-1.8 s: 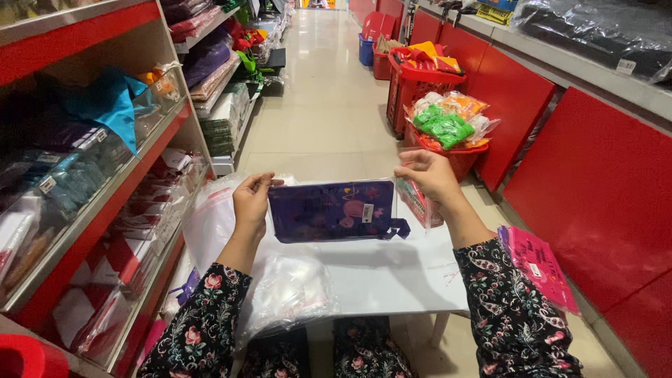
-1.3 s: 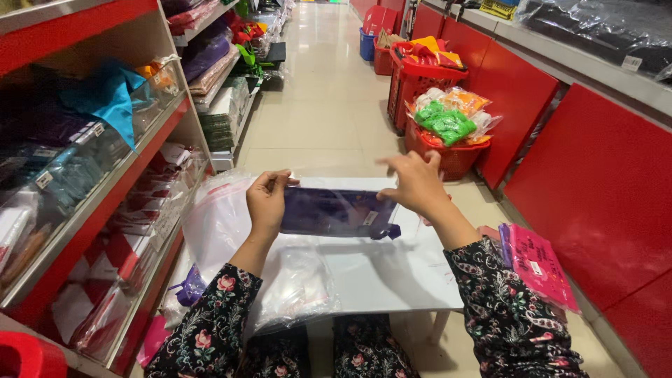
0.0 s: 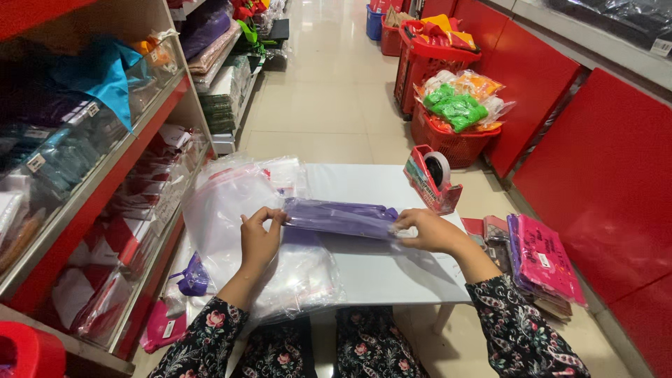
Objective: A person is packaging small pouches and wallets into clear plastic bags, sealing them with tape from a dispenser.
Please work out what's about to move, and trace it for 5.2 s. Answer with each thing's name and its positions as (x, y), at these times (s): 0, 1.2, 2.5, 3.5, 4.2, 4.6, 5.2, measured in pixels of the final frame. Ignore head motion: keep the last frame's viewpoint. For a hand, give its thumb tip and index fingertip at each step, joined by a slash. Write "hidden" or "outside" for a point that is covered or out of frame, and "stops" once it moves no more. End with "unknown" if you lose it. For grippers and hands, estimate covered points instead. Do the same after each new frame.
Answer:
left hand: (283, 209)/(284, 221) (287, 218)/(287, 224) (294, 240)/(288, 216) (299, 236)/(295, 209) (289, 234)/(277, 200) (280, 232)/(263, 193) (278, 234)/(263, 196)
right hand: (397, 243)/(394, 233) (408, 211)/(408, 214) (384, 231)/(391, 236) (381, 226)/(388, 233) (374, 227)/(385, 229) (381, 228)/(395, 229) (365, 227)/(373, 228)

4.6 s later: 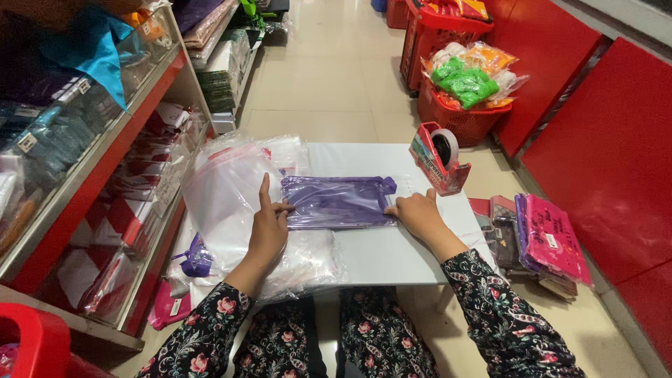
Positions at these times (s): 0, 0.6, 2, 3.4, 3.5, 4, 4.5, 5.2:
left hand: (282, 214)/(263, 175) (280, 217)/(264, 177) (297, 227)/(308, 227) (301, 231)/(312, 229) (301, 232)/(312, 229) (300, 230)/(311, 227) (299, 228)/(310, 223) (289, 222)/(275, 182)
right hand: (386, 210)/(400, 210) (369, 209)/(377, 210) (366, 214)/(362, 198) (459, 154)/(460, 159) (462, 150)/(465, 156) (465, 168)/(467, 171) (471, 170)/(476, 177) (303, 194)/(294, 174)

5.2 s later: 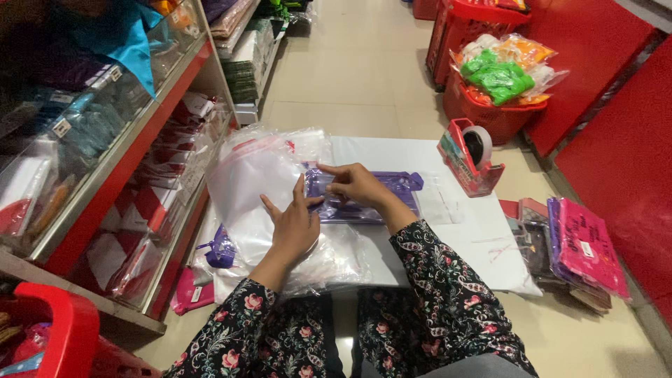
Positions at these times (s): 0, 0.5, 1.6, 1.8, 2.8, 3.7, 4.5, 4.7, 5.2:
left hand: (313, 217)/(300, 176) (310, 215)/(297, 180) (310, 216)/(313, 206) (310, 216)/(314, 205) (342, 222)/(346, 217) (347, 223)/(350, 215) (364, 238)/(367, 220) (370, 244)/(367, 222) (370, 244)/(367, 222)
right hand: (328, 189)/(319, 167) (325, 196)/(321, 155) (317, 203)/(326, 170) (338, 203)/(345, 164) (367, 194)/(370, 201) (519, 154)/(516, 157) (385, 206)/(386, 204) (449, 178)/(440, 173) (491, 161)/(490, 167)

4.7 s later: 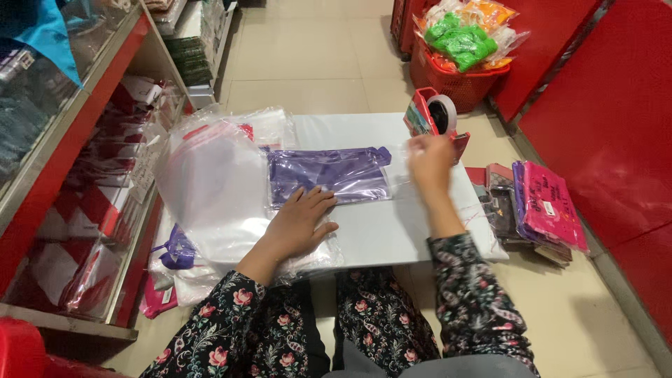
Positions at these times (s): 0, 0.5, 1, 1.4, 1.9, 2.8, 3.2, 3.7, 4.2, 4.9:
left hand: (340, 227)/(336, 204) (340, 226)/(336, 204) (340, 225)/(337, 204) (339, 226)/(336, 203) (340, 226)/(336, 203) (343, 232)/(341, 204) (345, 233)/(338, 198) (346, 236)/(336, 198) stops
right hand: (416, 150)/(407, 146) (457, 130)/(456, 136) (460, 120)/(462, 127) (460, 140)/(467, 142) (462, 141)/(464, 149) (362, 165)/(361, 160) (342, 183)/(336, 177) (346, 180)/(334, 168) (340, 181)/(326, 161) (369, 171)/(361, 149)

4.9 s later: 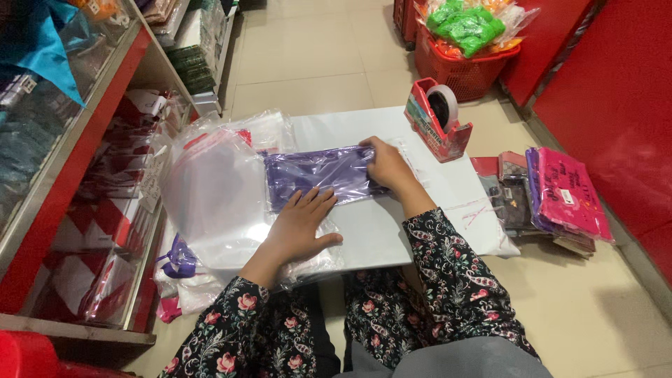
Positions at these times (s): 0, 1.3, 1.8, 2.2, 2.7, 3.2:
purple pouch in clear plastic bag: (328, 175) (313, 175) stops
left hand: (345, 239)/(335, 199) (367, 203)/(368, 189) (362, 196)/(361, 191) (352, 196)/(354, 188) stops
right hand: (369, 168)/(360, 146) (385, 145)/(385, 146) (387, 158)/(394, 141) (379, 154)/(385, 137) (372, 158)/(382, 153) (378, 155)/(381, 150)

